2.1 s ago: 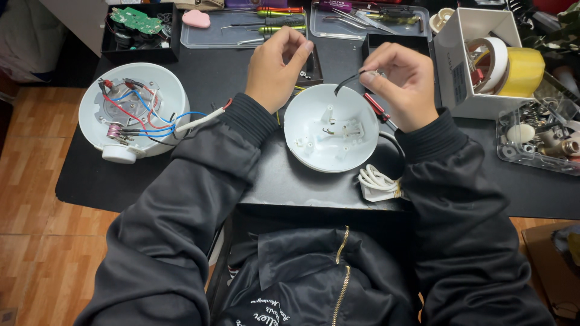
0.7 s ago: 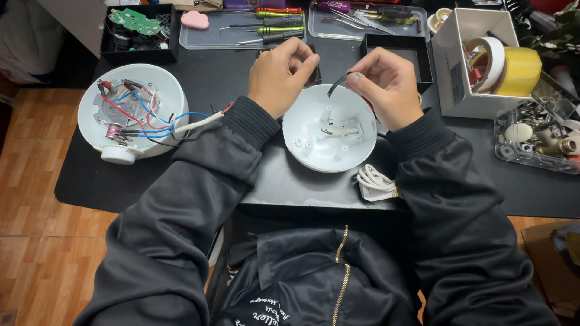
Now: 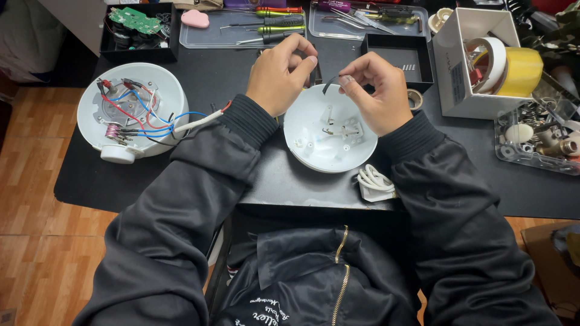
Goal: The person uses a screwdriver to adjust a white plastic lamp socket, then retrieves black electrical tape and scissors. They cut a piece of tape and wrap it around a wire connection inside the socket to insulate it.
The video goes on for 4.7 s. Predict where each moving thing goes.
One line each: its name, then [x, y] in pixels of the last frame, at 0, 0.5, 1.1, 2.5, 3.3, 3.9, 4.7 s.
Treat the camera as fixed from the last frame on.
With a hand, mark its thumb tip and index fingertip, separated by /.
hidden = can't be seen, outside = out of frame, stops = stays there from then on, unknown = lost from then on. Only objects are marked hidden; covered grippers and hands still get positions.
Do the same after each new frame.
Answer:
wire with black taped end: [332, 81] [331, 84] [332, 84] [358, 65] [358, 64] [357, 63] [362, 59]
white-sleeved cable with red wire tip: [201, 120] [201, 120] [201, 120] hidden [364, 101] [332, 96] [219, 135]
left hand: [310, 60]/[313, 61] [308, 68]/[315, 62] [311, 70]/[316, 51] [259, 92]/[246, 100] [401, 99]/[399, 87] [348, 97]/[343, 95] [325, 144]/[326, 126]
right hand: [341, 77]/[345, 77] [340, 77]/[345, 78] [342, 78]/[346, 79] [375, 58]/[379, 60] [376, 58]/[381, 56] [373, 55]/[378, 57] [380, 52]/[383, 54]

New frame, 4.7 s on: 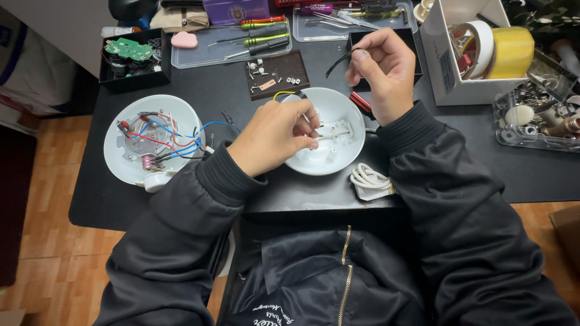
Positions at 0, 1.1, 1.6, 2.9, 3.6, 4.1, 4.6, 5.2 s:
white plastic bowl-shaped housing: [326, 132] [326, 132] [326, 132] [332, 123] stops
wire with black taped end: [339, 61] [345, 55] [347, 74] [338, 84] [351, 76] [349, 76] [357, 65] [344, 73]
left hand: [313, 148]/[312, 130] [314, 143]/[315, 132] [311, 140]/[311, 129] [313, 127]/[317, 129] [320, 133]/[320, 134] stops
right hand: [355, 52]/[359, 53] [355, 57]/[366, 60] [356, 59]/[367, 63] [344, 66]/[355, 69] [359, 60]/[362, 64] [353, 61]/[360, 65] [366, 49]/[371, 53] [347, 64]/[352, 66]

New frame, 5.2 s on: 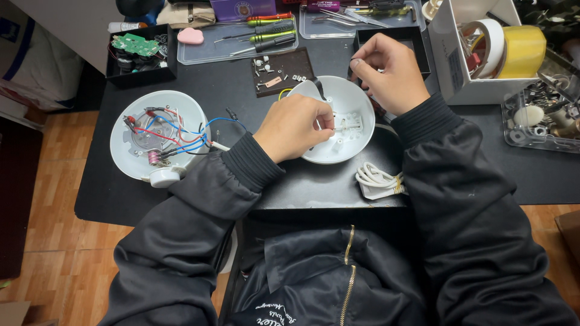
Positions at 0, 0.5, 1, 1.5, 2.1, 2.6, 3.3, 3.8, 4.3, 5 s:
wire with black taped end: [351, 72] [352, 71] [352, 80] [349, 84] [345, 89] stops
left hand: [327, 130]/[327, 132] [327, 130]/[327, 133] [328, 133]/[327, 133] [326, 132]/[327, 134] [327, 133]/[327, 132] [329, 132]/[328, 130] [325, 129]/[327, 125] [324, 127]/[325, 122] [327, 127]/[328, 123] [327, 126]/[332, 120]
right hand: [354, 62]/[359, 64] [351, 75]/[351, 62] [356, 80]/[347, 50] [350, 85]/[348, 38] [336, 122]/[340, 120] [345, 128]/[341, 121] [345, 127]/[348, 121] [345, 122]/[339, 116] stops

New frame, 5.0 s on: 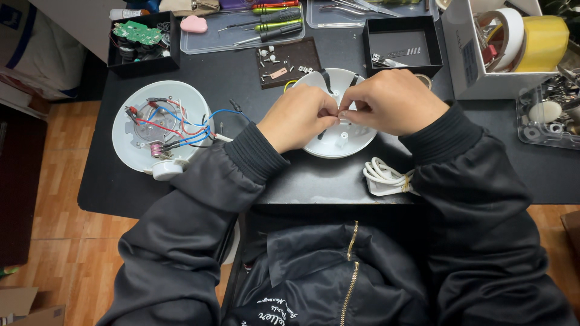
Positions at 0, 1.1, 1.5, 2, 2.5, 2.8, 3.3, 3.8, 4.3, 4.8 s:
left hand: [334, 119]/[339, 113] [333, 117]/[338, 114] [333, 118]/[338, 114] [333, 124]/[332, 109] [333, 118]/[335, 114] [333, 118]/[338, 115] [334, 118]/[338, 115] [338, 118]/[338, 110] [334, 114]/[338, 109] [335, 116]/[330, 124]
right hand: [352, 111]/[350, 109] [351, 109]/[345, 107] [351, 109]/[355, 112] [347, 112]/[349, 112] [352, 111]/[349, 109] [352, 112]/[346, 108] [351, 114]/[349, 110] [344, 107]/[353, 107] [351, 108]/[346, 105] [351, 99]/[346, 111]

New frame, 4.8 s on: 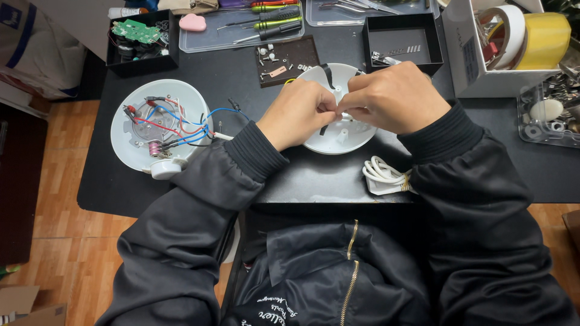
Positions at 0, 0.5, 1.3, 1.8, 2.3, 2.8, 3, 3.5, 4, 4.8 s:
left hand: [335, 115]/[330, 123] [335, 121]/[333, 124] [336, 114]/[339, 108] [336, 115]/[337, 111] [332, 114]/[335, 120] [327, 116]/[328, 121] [328, 116]/[327, 121] [329, 116]/[329, 119] [338, 117]/[339, 118] [339, 112]/[334, 120]
right hand: [351, 98]/[346, 110] [351, 101]/[348, 107] [352, 108]/[348, 105] [350, 106]/[353, 105] [346, 103]/[350, 104] [345, 108]/[348, 109] [349, 112]/[345, 111] [341, 112]/[351, 113] [344, 114]/[351, 113] [342, 106]/[351, 104]

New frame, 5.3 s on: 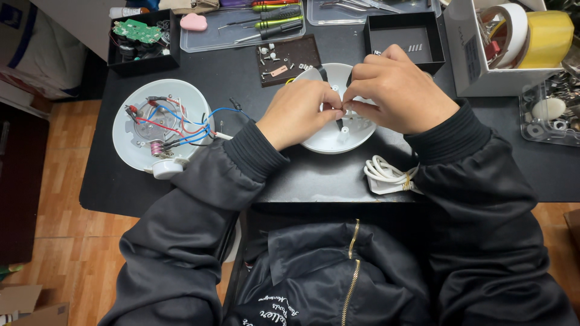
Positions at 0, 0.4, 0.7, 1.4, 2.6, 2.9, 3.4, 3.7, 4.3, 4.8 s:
right hand: [345, 103]/[350, 104] [346, 104]/[353, 105] [345, 105]/[352, 105] [347, 104]/[351, 103] [349, 106]/[356, 110] [350, 104]/[349, 101] [345, 103]/[354, 106] [351, 105]/[352, 104] [362, 74]/[354, 72] [391, 78]/[377, 67]

